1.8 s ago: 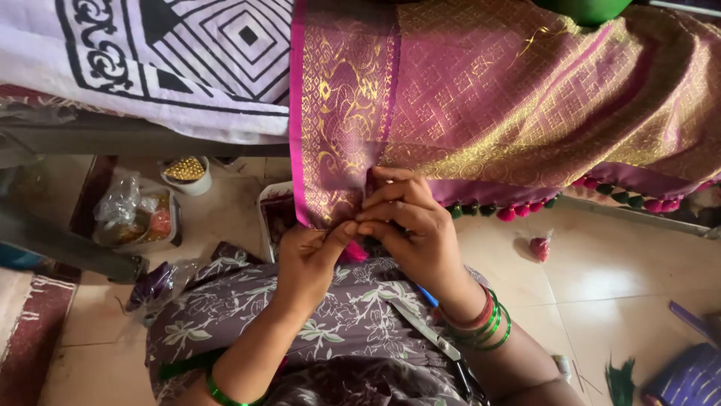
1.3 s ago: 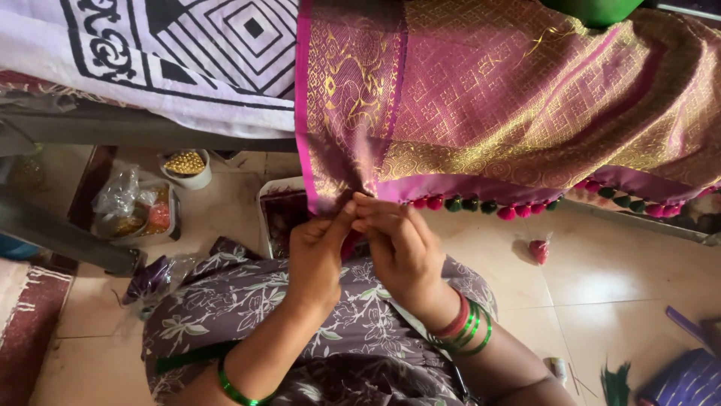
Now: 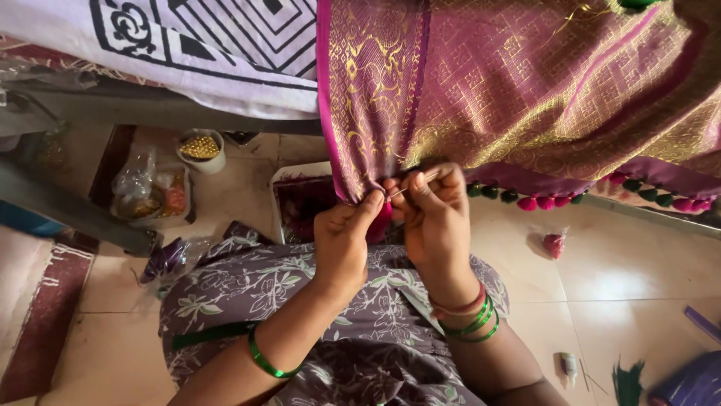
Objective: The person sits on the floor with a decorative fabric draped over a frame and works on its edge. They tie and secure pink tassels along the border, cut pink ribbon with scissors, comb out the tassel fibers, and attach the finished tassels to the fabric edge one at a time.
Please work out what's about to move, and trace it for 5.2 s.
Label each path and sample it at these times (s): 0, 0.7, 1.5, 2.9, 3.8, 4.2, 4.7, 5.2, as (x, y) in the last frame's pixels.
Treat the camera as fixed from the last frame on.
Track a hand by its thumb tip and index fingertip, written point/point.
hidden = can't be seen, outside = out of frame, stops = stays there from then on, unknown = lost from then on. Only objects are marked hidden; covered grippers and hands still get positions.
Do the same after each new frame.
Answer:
pink and gold saree: (490, 90) (507, 88) (486, 95) (477, 104) (467, 114) (486, 110) (482, 99) (482, 100)
pink thread tassel: (382, 217) (381, 224) (387, 222) (368, 224) (353, 203) (367, 209) (363, 205) (362, 215)
blue plastic comb: (445, 314) (445, 314) (445, 314) (445, 314) (449, 292) (446, 265) (426, 236) (426, 220)
thin metal needle: (398, 192) (399, 199) (399, 197) hidden hidden (365, 229) (350, 243) hidden
left hand: (376, 197)/(388, 206) (377, 203)/(390, 208) (381, 201)/(393, 207) (367, 221)/(380, 227) (357, 188)/(361, 180) (378, 193)/(378, 187) stops
right hand: (421, 173)/(425, 176) (416, 194)/(426, 193) (428, 182)/(433, 183) (383, 289)/(379, 263) (441, 278)/(446, 257) (464, 274)/(454, 253) (418, 245)/(403, 240) (432, 216)/(407, 205)

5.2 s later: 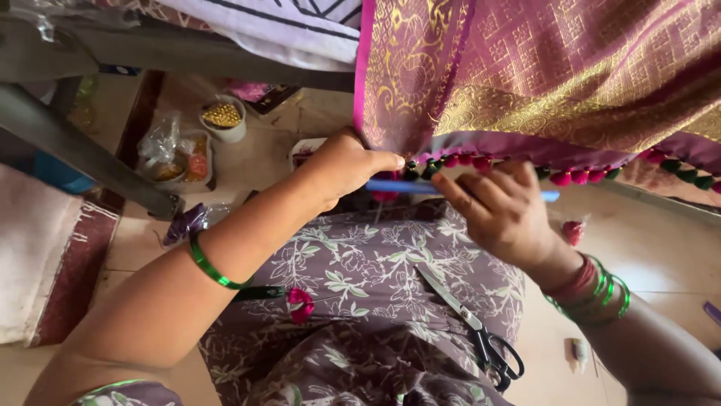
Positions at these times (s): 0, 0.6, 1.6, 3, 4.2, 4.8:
pink and gold saree: (524, 68) (530, 63) (535, 57) (540, 55) (525, 66) (518, 63)
pink thread tassel: (385, 187) (397, 184) (392, 197) hidden (388, 169) (380, 180)
blue plastic comb: (462, 191) (386, 311) (415, 315) stops
left hand: (399, 162)/(401, 160) (398, 184)/(404, 188) (394, 182)/(399, 184) (397, 185)/(404, 190) (390, 169)/(392, 165) (378, 163)/(380, 169)
right hand: (461, 191)/(436, 178) (401, 323)/(385, 286) (459, 191)/(452, 184) (394, 226)/(392, 222) (477, 247)/(478, 245) (481, 261)/(483, 263)

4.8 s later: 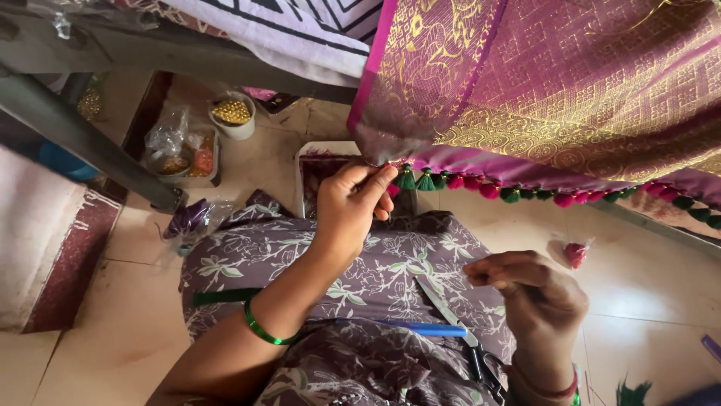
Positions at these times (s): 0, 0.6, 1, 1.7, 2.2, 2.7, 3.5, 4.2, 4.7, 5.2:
pink and gold saree: (539, 85) (529, 91) (531, 93) (533, 94) (530, 96) (525, 99) (541, 73) (531, 60) (539, 77) (544, 67)
pink thread tassel: (392, 188) (397, 198) (400, 205) (408, 210) (403, 206) (402, 206) (388, 209) (390, 170) (403, 181) (365, 190)
left hand: (391, 172)/(393, 178) (397, 185)/(405, 190) (400, 185)/(406, 193) (410, 194)/(415, 202) (405, 187)/(411, 197) (406, 188)/(411, 198) (401, 191)/(398, 196) (386, 176)/(384, 164) (393, 187)/(400, 183) (388, 187)/(385, 184)
right hand: (489, 277)/(492, 279) (416, 239)/(419, 213) (421, 236)/(417, 226) (411, 271)/(405, 267) (401, 271)/(400, 263) (421, 241)/(435, 222) (430, 164)/(423, 157) (397, 152)/(383, 147) (433, 187)/(422, 178) (387, 157)/(368, 152)

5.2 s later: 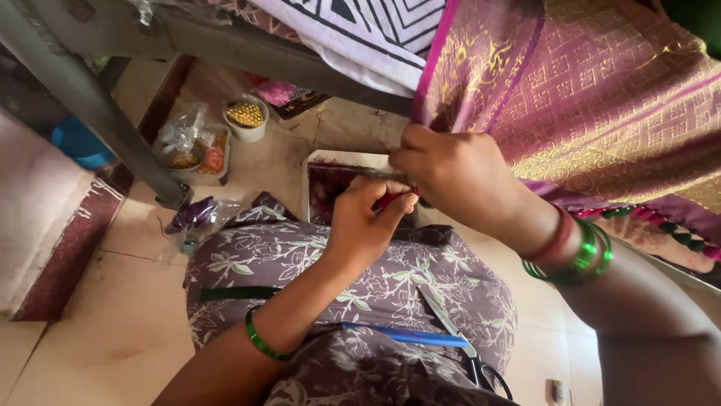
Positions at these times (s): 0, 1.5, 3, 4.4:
pink and gold saree: (569, 101) (570, 98) (564, 108) (555, 114)
pink thread tassel: (389, 201) hidden (416, 195) (417, 206)
left hand: (411, 199)/(408, 196) (411, 194)/(417, 181) (418, 201)/(413, 201) (414, 213)/(413, 210)
right hand: (415, 170)/(398, 165) (420, 169)/(413, 167) (424, 198)/(425, 194) (434, 212)/(435, 196)

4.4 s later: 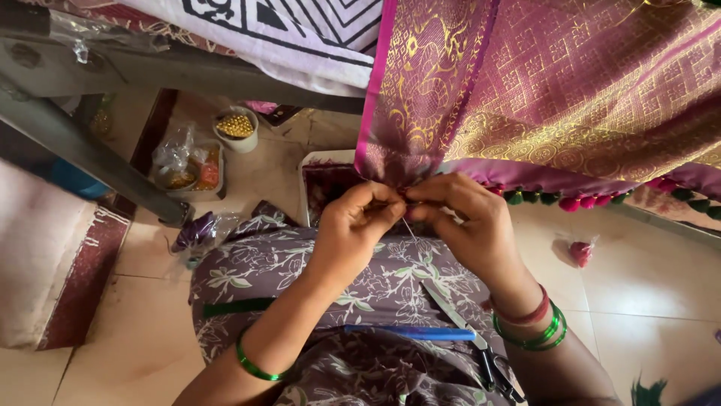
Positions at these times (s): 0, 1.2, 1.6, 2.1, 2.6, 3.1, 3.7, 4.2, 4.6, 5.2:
pink and gold saree: (535, 90) (532, 82) (533, 80) (533, 78) (531, 87) (529, 94) (541, 95) (574, 85) stops
pink thread tassel: (402, 203) (401, 198) (397, 192) (397, 196) (397, 201) (379, 199) (403, 213) (405, 203) (417, 186) (406, 154)
black-handled scissors: (478, 341) (478, 341) (478, 341) (478, 341) (478, 341) (478, 341) (478, 341) (478, 341) (496, 357) (505, 346)
thin metal needle: (409, 229) (402, 217) (399, 214) hidden hidden hidden hidden hidden (423, 215) (413, 200)
left hand: (401, 210)/(400, 207) (391, 190)/(387, 185) (386, 175)/(378, 177) (410, 188)/(414, 180) (388, 190)/(388, 190) (407, 204)/(400, 198) (383, 192)/(380, 192) (401, 222)/(397, 218) (411, 194)/(407, 195) (410, 170)/(405, 169)
right hand: (420, 207)/(418, 192) (423, 201)/(422, 192) (436, 201)/(417, 187) (439, 202)/(433, 191) (414, 187)/(417, 164) (424, 211)/(419, 191) (433, 209)/(438, 207) (455, 286)/(458, 281) (501, 389)/(507, 359) (517, 380)/(524, 360)

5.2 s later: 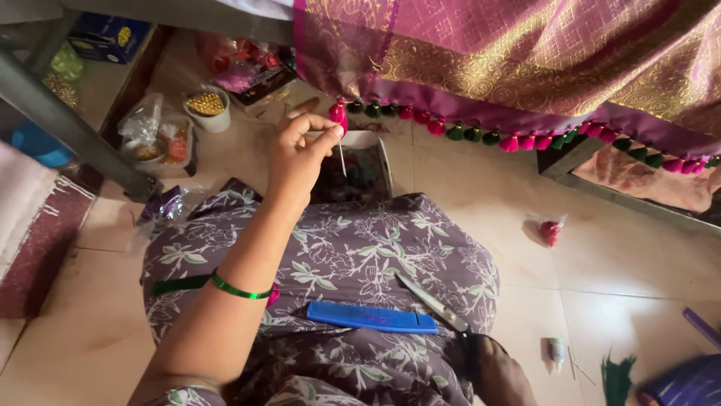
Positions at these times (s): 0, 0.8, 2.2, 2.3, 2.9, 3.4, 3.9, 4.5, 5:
pink and gold saree: (490, 54) (490, 54) (490, 54) (490, 54) (490, 54) (490, 54) (490, 54) (490, 54) (469, 55)
pink thread tassel: (338, 116) (343, 128) (343, 132) (341, 131) (336, 122) (335, 124) (336, 98) stops
black-handled scissors: (460, 325) (419, 222) (418, 167) (415, 162) (376, 135) (377, 137) (397, 173) (408, 305) (408, 305)
thin metal needle: (342, 160) hidden (322, 159) (323, 159) (325, 158) (322, 161) (315, 181) (275, 292) (275, 292)
small pink thread tuft: hidden hidden hidden hidden hidden hidden (334, 162) (356, 166) (403, 196)
left hand: (337, 128)/(333, 129) (320, 137)/(315, 140) (344, 130)/(354, 132) (345, 130)/(354, 134) (341, 133)/(348, 136) (340, 134)/(349, 136) (332, 153)/(337, 157) (348, 163)/(359, 162) (319, 106)/(333, 116)
right hand: (473, 361)/(480, 340) (432, 253)/(436, 255) (449, 225)/(467, 203) (446, 221)/(466, 196) (411, 194)/(440, 160) (411, 198)/(438, 162) (427, 215)/(446, 201) (384, 222)/(378, 194) (413, 215)/(413, 214)

